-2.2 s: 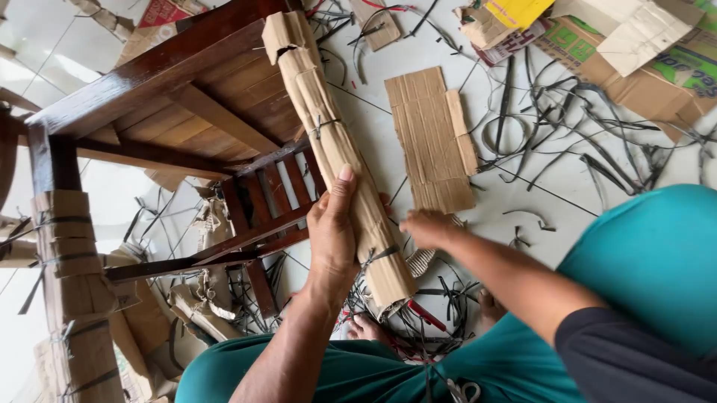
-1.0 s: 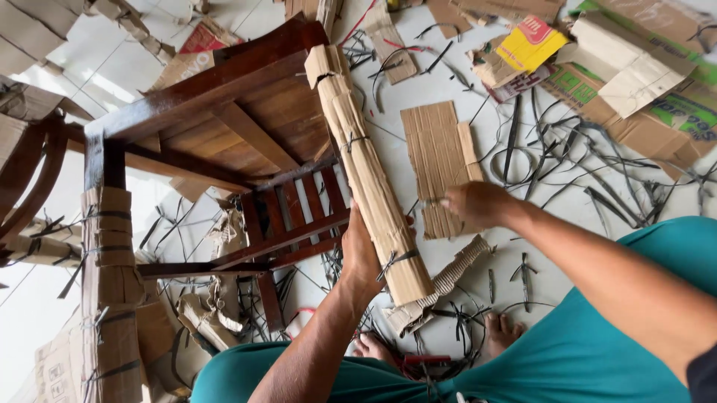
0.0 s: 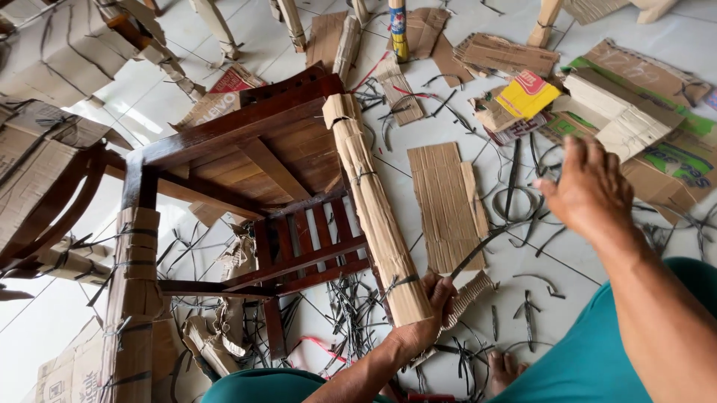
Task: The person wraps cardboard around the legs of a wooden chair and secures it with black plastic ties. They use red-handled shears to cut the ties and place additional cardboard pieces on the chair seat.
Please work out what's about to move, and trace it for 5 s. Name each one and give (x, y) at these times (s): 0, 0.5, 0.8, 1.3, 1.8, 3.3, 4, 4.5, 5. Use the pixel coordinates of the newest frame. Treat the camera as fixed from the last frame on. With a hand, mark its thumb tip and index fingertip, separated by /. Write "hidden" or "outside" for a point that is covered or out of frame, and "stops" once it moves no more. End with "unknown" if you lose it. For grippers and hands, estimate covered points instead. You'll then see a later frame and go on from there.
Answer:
black plastic tie strip: (487, 238) (442, 277) (444, 274) (408, 216) (393, 210) (372, 178) (450, 226) (416, 241) (385, 211)
left hand: (449, 279)/(453, 298) (453, 278)/(458, 278) (435, 266)/(453, 274) (353, 235)/(356, 249) (376, 209)/(381, 214) (384, 210)/(380, 213) (373, 224)/(381, 221) (356, 226)/(352, 237) (355, 220)/(362, 237)
right hand: (537, 182)/(575, 131) (448, 260)/(443, 314) (425, 287)/(444, 309) (422, 218)/(422, 234) (404, 197)/(410, 222) (386, 223)/(404, 236) (381, 206)/(375, 211) (398, 203)/(410, 212) (346, 226)/(353, 239)

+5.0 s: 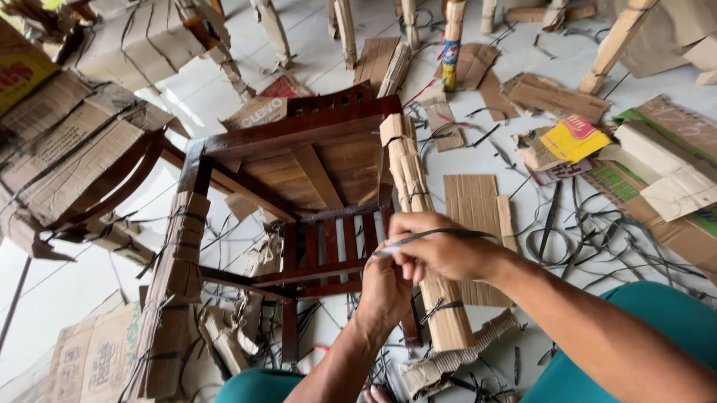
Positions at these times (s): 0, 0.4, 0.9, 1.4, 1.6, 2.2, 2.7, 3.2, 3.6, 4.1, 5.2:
black plastic tie strip: (431, 234) (430, 257) (437, 251) (438, 236) (437, 234) (432, 229) (417, 223) (423, 232) (423, 233) (428, 236) (422, 240)
left hand: (396, 239)/(402, 256) (386, 222)/(391, 237) (390, 215)/(399, 236) (434, 233)/(435, 230) (435, 247)/(441, 233) (425, 222)/(426, 224) (416, 222)/(414, 203) (423, 246)/(387, 193) (414, 249)/(377, 192) (418, 252)/(421, 236) (405, 225)/(410, 242)
right hand: (395, 244)/(399, 257) (421, 217)/(426, 235) (443, 214)/(449, 229) (443, 235)/(444, 251) (440, 222)/(442, 240) (439, 233)/(435, 239) (428, 233)/(424, 217) (424, 224)/(427, 220) (427, 229)/(425, 233) (432, 228)/(427, 244) (444, 184)/(455, 212)

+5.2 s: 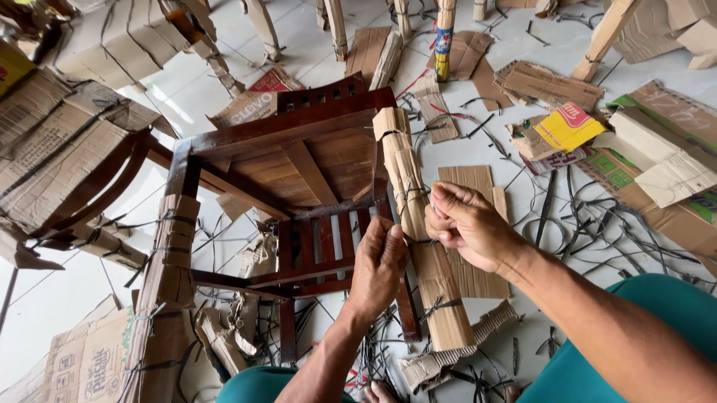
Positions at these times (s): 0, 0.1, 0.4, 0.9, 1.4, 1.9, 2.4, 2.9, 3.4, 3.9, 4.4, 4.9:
black plastic tie strip: (417, 241) (421, 240) (432, 231) (391, 213) (386, 215) (375, 220) (370, 217) (378, 184) (411, 244) (406, 246) (402, 249) (402, 251)
red-handled shears: hidden hidden hidden outside outside outside outside (412, 318) (422, 296) (415, 300) (408, 289) (409, 284)
left hand: (399, 227)/(405, 244) (403, 230)/(408, 245) (408, 245)/(406, 247) (379, 228)/(391, 246) (374, 230)/(376, 251) (365, 226)/(362, 249) (355, 221)/(349, 247) (303, 225)/(253, 186) (408, 254)/(414, 231) (389, 254)/(378, 266) (389, 253)/(380, 271) (397, 257)/(385, 276)
right hand: (438, 184)/(449, 212) (440, 181)/(452, 206) (477, 170)/(476, 200) (471, 309)/(477, 331) outside/(444, 396) (419, 399)/outside outside (427, 332)/(415, 316) (421, 317)/(431, 292) (414, 318)/(403, 308) (410, 307)/(392, 301) (407, 301)/(395, 302)

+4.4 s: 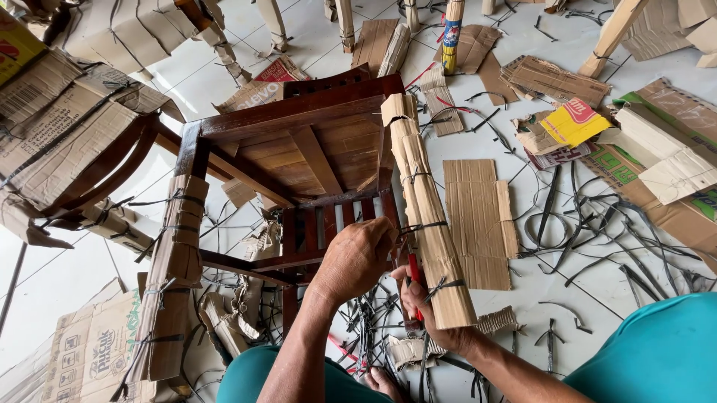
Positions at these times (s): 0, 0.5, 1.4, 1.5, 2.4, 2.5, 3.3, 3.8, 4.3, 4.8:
black plastic tie strip: (406, 229) (406, 231) (336, 181) (344, 187) (437, 182) (435, 216) (430, 243) (435, 191) (443, 132) (402, 137)
red-handled shears: (412, 265) (413, 261) (399, 319) (412, 334) hidden hidden hidden hidden hidden hidden
left hand: (393, 232)/(383, 250) (401, 236)/(389, 254) (335, 186)/(341, 208) (347, 195)/(360, 200) (447, 190)/(456, 199) (442, 196)/(451, 197) (427, 207)/(424, 214) (407, 186)/(421, 189) (383, 157)/(389, 169) (413, 156)/(410, 159)
right hand: (412, 285)/(394, 281) (410, 280)/(397, 282) (402, 336)/(408, 307) (419, 352)/(425, 355) (433, 254)/(424, 200) (455, 236)/(432, 244) (449, 255)/(441, 273) (446, 192)/(430, 199) (442, 144)/(441, 165) (409, 113)/(410, 133)

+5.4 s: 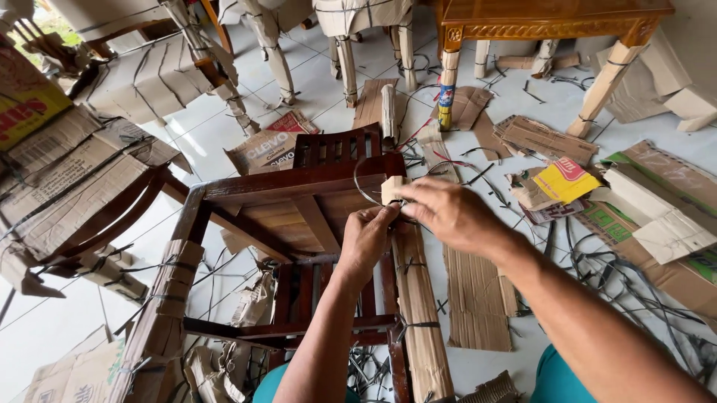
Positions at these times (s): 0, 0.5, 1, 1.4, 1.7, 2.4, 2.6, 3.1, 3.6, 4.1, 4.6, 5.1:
black plastic tie strip: (367, 185) (370, 189) (413, 206) (396, 218) (381, 246) (356, 226) (348, 221) (352, 214) (405, 214) (405, 215) (410, 215) (411, 206)
left hand: (399, 208)/(404, 228) (396, 206)/(402, 215) (390, 216)/(398, 206) (391, 219)/(391, 219) (380, 231)/(382, 243) (370, 216)/(379, 227) (372, 211)/(379, 225) (377, 205)/(383, 220) (401, 195)/(396, 209) (410, 226)/(411, 218) (391, 204)/(401, 215) (390, 207)/(395, 219)
right hand: (411, 203)/(399, 195) (407, 219)/(411, 225) (419, 207)/(402, 198) (410, 207)/(413, 216) (422, 210)/(423, 224) (397, 200)/(403, 214) (379, 209)/(388, 226) (404, 195)/(409, 208) (415, 199)/(419, 212) (405, 195)/(412, 215) (424, 212)/(418, 216) (399, 218)/(399, 200)

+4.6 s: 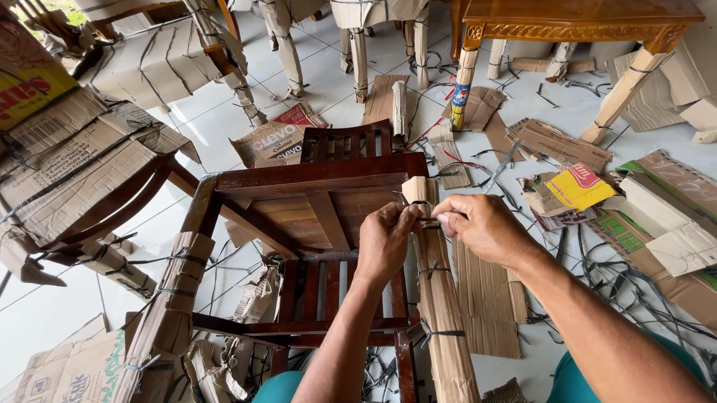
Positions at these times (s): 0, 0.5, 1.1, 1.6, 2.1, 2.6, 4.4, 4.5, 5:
black plastic tie strip: (431, 218) (432, 209) (411, 222) (419, 223) (427, 224) (423, 224) (385, 223) (385, 223) (415, 229)
left hand: (412, 206)/(420, 218) (409, 209)/(412, 221) (407, 237)/(390, 198) (416, 243)/(406, 226) (393, 229)/(401, 227) (396, 211)/(401, 229) (343, 208)/(343, 184) (398, 226)/(401, 201) (402, 237)/(404, 242)
right hand: (444, 216)/(437, 219) (418, 221)/(418, 202) (424, 225)/(415, 228) (417, 216)/(414, 224) (451, 203)/(458, 230) (444, 179)/(453, 208) unknown

